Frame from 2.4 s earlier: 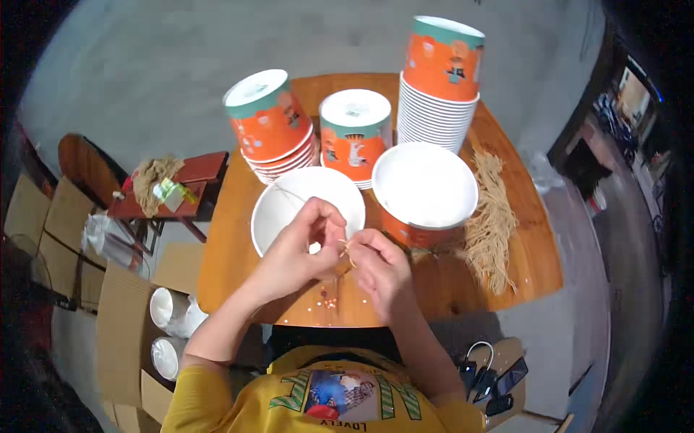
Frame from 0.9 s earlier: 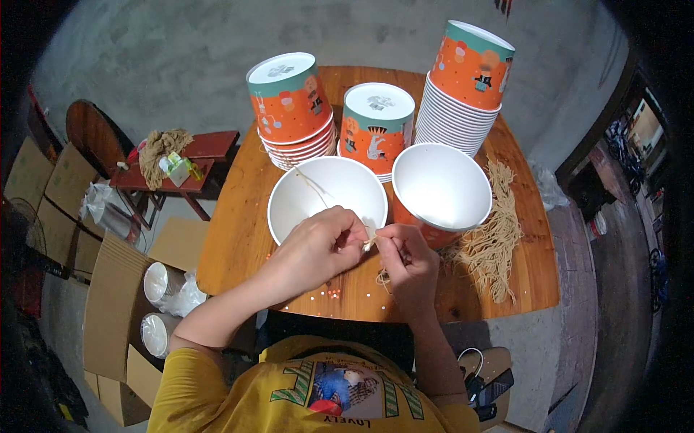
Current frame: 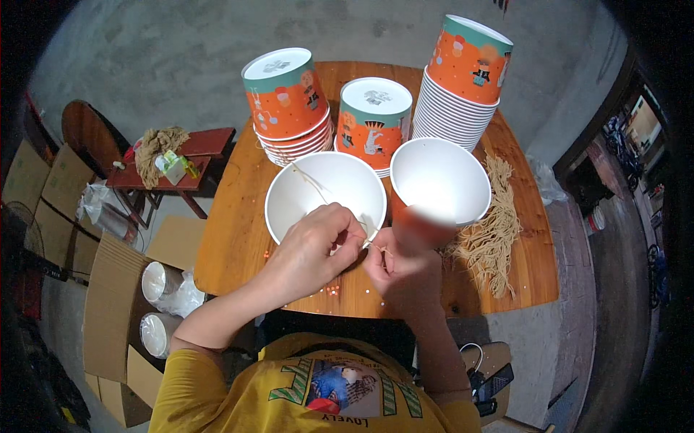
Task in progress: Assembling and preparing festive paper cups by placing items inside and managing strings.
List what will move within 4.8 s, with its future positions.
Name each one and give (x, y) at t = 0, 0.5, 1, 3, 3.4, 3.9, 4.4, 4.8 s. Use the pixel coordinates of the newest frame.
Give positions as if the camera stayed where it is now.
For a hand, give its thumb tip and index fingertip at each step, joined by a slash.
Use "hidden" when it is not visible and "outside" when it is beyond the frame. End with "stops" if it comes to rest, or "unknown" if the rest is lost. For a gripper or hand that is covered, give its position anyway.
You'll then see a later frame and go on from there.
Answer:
left hand: (356, 242)/(349, 238) (349, 245)/(345, 239) (336, 238)/(331, 231) (363, 260)/(358, 251) (361, 261)/(356, 253) (353, 257)/(348, 255) (356, 249)/(356, 247) (350, 248)/(357, 239)
right hand: (376, 248)/(383, 246) (372, 250)/(382, 242) (370, 262)/(376, 259) (377, 255)/(382, 254) (381, 256)/(386, 254) (385, 249)/(390, 238) (383, 246)/(383, 238) (385, 252)/(384, 247)

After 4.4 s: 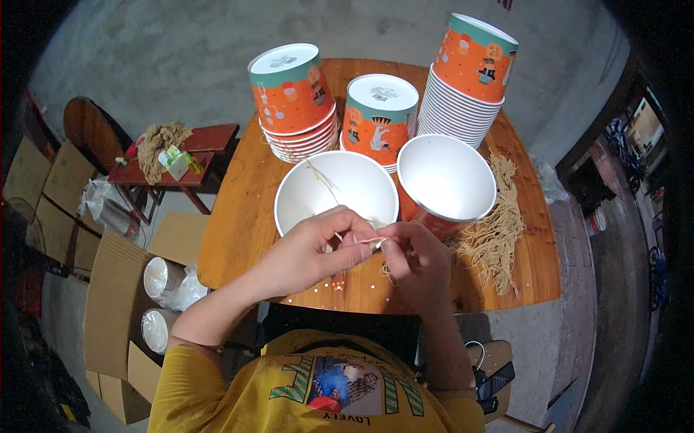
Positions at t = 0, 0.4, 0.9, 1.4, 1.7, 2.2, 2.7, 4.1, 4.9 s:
beige twine string: (369, 229) (371, 223) (376, 219) (369, 212) (351, 201) (366, 204) (369, 212) (370, 229) (368, 234)
left hand: (364, 243)/(363, 241) (357, 242)/(363, 234) (356, 231)/(354, 227) (378, 210)/(377, 208) (381, 232)/(379, 230) (375, 236)/(379, 243) (373, 230)/(376, 237) (368, 243)/(371, 226) (364, 242)/(358, 234)
right hand: (389, 241)/(390, 232) (391, 247)/(390, 242) (394, 244)/(398, 232) (390, 257)/(394, 250) (382, 224)/(383, 215) (394, 240)/(393, 233) (378, 257)/(384, 246) (380, 240)/(392, 243) (373, 250)/(380, 246)

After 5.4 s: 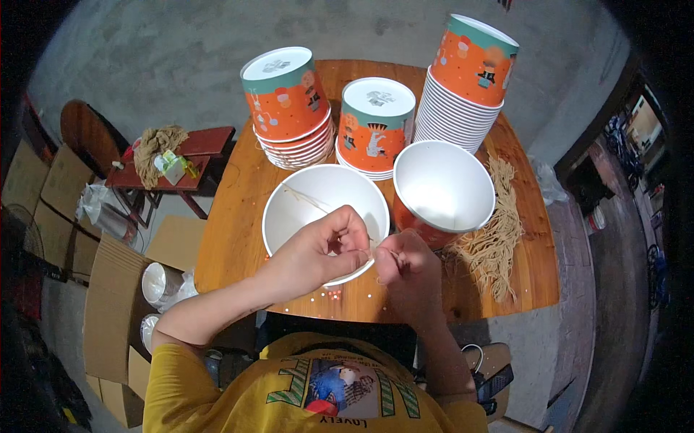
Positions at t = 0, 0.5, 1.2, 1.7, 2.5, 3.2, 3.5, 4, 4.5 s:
beige twine string: (369, 245) (371, 245) (375, 249) (375, 248) (369, 253) (373, 250) (375, 240) (380, 248) (383, 244)
left hand: (365, 257)/(360, 249) (373, 250)/(365, 238) (373, 252)/(366, 241) (373, 257)/(370, 241) (359, 260)/(361, 255) (372, 254)/(360, 245) (364, 258)/(355, 250) (378, 263)/(377, 248) (374, 253)/(372, 244)

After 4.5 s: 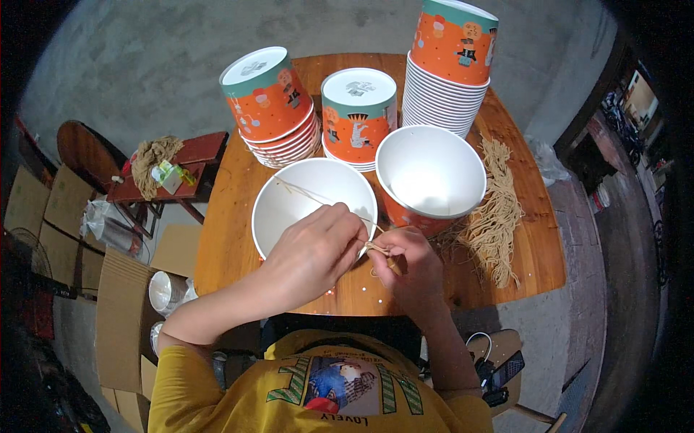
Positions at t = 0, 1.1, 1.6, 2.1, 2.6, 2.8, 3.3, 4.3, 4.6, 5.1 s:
orange festive paper cup: (313, 214) (313, 214) (313, 214) (313, 214) (313, 214) (316, 217) (309, 228) (307, 208) (308, 205) (302, 208)
beige twine string: (369, 236) (374, 228) (376, 223) (373, 219) (365, 215) (349, 218) (317, 225) (317, 212) (319, 202) (323, 202)
left hand: (359, 245)/(356, 237) (360, 243)/(358, 229) (359, 241)/(356, 226) (352, 234)/(351, 221) (344, 255)/(342, 236) (331, 280)/(320, 262) (279, 274)/(278, 260) (314, 222)/(305, 224) (320, 221)/(314, 229) (307, 265)/(297, 259)
right hand: (372, 256)/(380, 238) (380, 258)/(386, 242) (384, 254)/(393, 240) (392, 248)/(394, 239) (385, 248)/(391, 241) (385, 243)/(389, 236) (327, 228)/(323, 220) (325, 215)/(321, 205) (332, 207)/(325, 196) (346, 182)/(342, 175)

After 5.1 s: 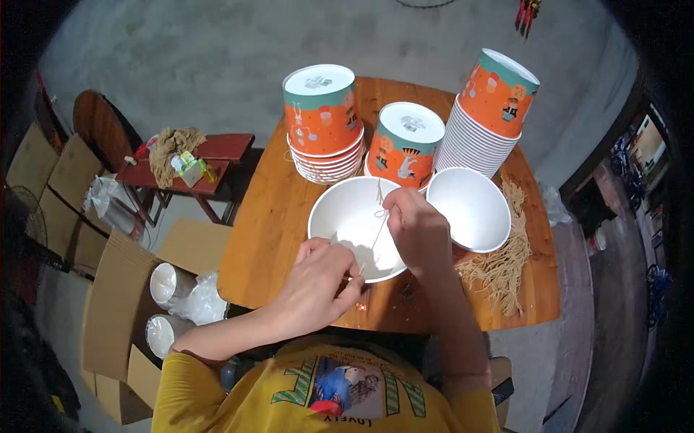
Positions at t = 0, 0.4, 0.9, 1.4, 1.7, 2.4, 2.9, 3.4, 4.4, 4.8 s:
orange festive paper cup: (363, 228) (358, 230) (334, 274) (282, 240) (279, 61) (330, 78) (326, 108) stops
beige twine string: (380, 225) (377, 227) (353, 231) hidden hidden hidden hidden hidden hidden hidden
left hand: (359, 280)/(352, 274) (357, 288)/(354, 278) (308, 251)/(314, 244) (287, 166)/(294, 159) (144, 118)/(145, 92) outside outside outside (396, 279)/(405, 272) (402, 289)/(408, 279)
right hand: (398, 209)/(396, 202) (392, 215)/(391, 204) (387, 239)/(383, 240) (352, 225)/(350, 227) (353, 97)/(350, 110) (370, 112)/(370, 118) (352, 177)/(355, 166) (361, 274)/(358, 269) (422, 305)/(421, 300) (420, 296)/(426, 291)

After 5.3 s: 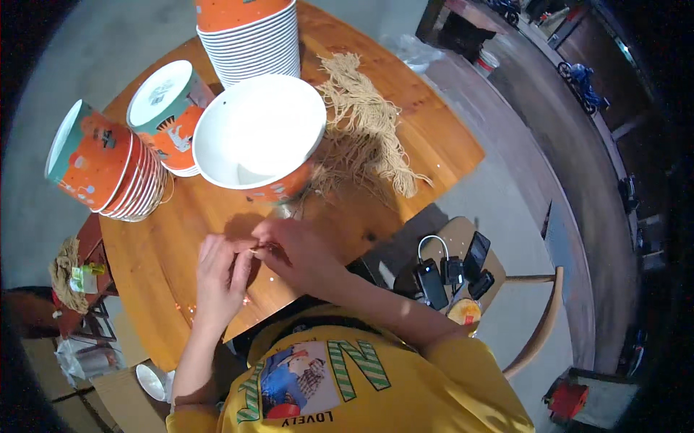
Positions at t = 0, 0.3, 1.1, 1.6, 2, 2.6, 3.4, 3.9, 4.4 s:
orange festive paper cup: (260, 141) (260, 141) (260, 141) (260, 141) (256, 139) (166, 235) (162, 231) stops
beige twine string: (255, 249) (224, 236) (268, 249) (313, 246) (297, 135) (209, 250) (267, 266) (254, 268) (256, 220)
left hand: (250, 254)/(247, 250) (176, 241)/(177, 237) (266, 286)/(261, 254) (261, 282)/(254, 259) (348, 393)/(332, 384) (271, 363)/(242, 353) (258, 295)/(250, 257) (242, 294)/(236, 277) (233, 258)/(209, 238)
right hand: (261, 253)/(265, 239) (272, 240)/(275, 231) (280, 264)/(268, 264) (374, 210)/(374, 225) (308, 154)/(307, 154) (227, 263)/(225, 261) (266, 270)/(266, 266) (262, 273)/(261, 266) (265, 219)/(272, 224)

